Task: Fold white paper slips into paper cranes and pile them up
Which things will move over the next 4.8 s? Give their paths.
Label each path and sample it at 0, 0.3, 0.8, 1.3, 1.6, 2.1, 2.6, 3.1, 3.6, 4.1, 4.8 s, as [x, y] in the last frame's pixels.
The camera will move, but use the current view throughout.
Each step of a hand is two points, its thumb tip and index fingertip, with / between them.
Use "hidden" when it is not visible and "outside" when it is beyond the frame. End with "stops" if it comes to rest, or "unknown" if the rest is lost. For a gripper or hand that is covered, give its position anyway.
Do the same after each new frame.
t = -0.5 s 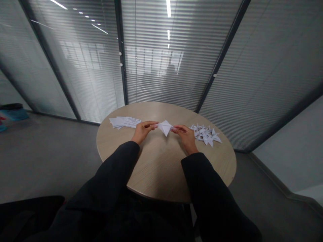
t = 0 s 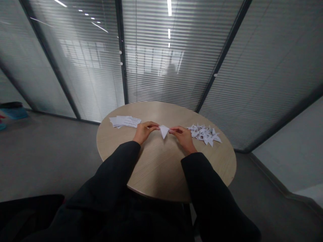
left hand: [160, 128]/[160, 126] [159, 126]/[158, 121] [155, 124]/[153, 122] [160, 128]/[159, 122] [160, 127]/[159, 126] [163, 128]/[155, 119] [161, 130]/[154, 117] [160, 129]/[156, 117] [160, 128]/[158, 123] [160, 128]/[160, 127] [159, 126]/[160, 126]

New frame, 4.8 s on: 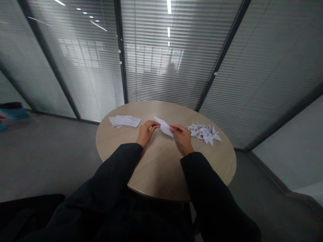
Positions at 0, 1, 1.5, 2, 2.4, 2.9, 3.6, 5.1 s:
left hand: [159, 125]/[160, 126] [161, 126]/[160, 126] [162, 126]/[160, 127] [165, 128]/[162, 129] [165, 130]/[161, 128] [163, 130]/[163, 125] [165, 133]/[164, 127] [165, 132]/[165, 128]

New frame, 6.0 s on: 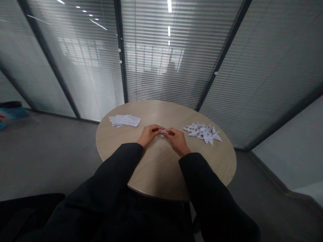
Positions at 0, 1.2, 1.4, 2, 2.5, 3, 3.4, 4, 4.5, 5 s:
left hand: [163, 132]/[164, 129] [162, 129]/[161, 127] [162, 127]/[161, 126] [164, 135]/[161, 136] [164, 132]/[161, 136] [166, 134]/[162, 135] [168, 139]/[165, 140] [166, 133]/[164, 137] [164, 129]/[161, 135] [164, 130]/[162, 133]

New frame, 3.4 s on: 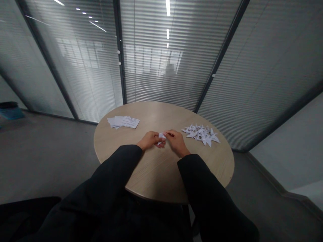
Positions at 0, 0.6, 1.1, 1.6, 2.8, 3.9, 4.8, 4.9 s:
left hand: [167, 140]/[163, 142] [165, 134]/[162, 139] [163, 131]/[160, 136] [163, 132]/[161, 134] [159, 126]/[158, 128] [159, 128]/[159, 131] [160, 127]/[160, 134] [159, 125]/[161, 134]
right hand: [164, 133]/[163, 135] [164, 132]/[164, 136] [163, 133]/[163, 137] [161, 135]/[161, 139] [156, 139]/[157, 142] [157, 143]/[160, 134] [160, 136]/[161, 133] [162, 133]/[163, 134]

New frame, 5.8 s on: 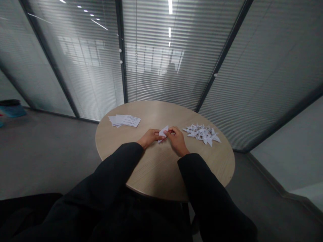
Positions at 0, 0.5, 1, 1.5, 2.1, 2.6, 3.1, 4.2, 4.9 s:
left hand: [167, 139]/[166, 136] [167, 133]/[165, 138] [164, 131]/[164, 132] [164, 129]/[166, 131] [164, 129]/[165, 132] [166, 132]/[165, 132] [165, 131]/[164, 133] [164, 129]/[164, 131] [160, 126]/[159, 130]
right hand: [165, 132]/[167, 133] [165, 131]/[166, 130] [162, 133]/[162, 133] [164, 132]/[164, 136] [164, 132]/[165, 135] [164, 134]/[164, 136] [158, 138]/[159, 142] [167, 132]/[163, 130] [163, 137]/[159, 127]

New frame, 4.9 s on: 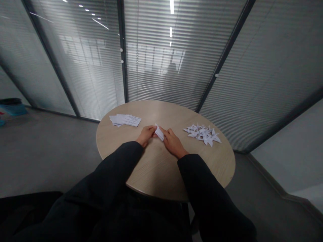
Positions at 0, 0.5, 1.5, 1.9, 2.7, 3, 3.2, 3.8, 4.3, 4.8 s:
left hand: [160, 126]/[159, 130] [158, 125]/[158, 128] [159, 126]/[159, 128] [161, 128]/[162, 131] [167, 136]/[166, 131] [166, 137]/[165, 131] [167, 138]/[166, 132] [169, 137]/[166, 139] [167, 135]/[166, 138] [162, 131]/[160, 132]
right hand: [164, 137]/[160, 127] [159, 141]/[156, 129] [159, 139]/[156, 132] [160, 136]/[158, 134] [165, 132]/[167, 133] [164, 132]/[168, 132] [165, 131]/[167, 130] [166, 130]/[166, 131] stops

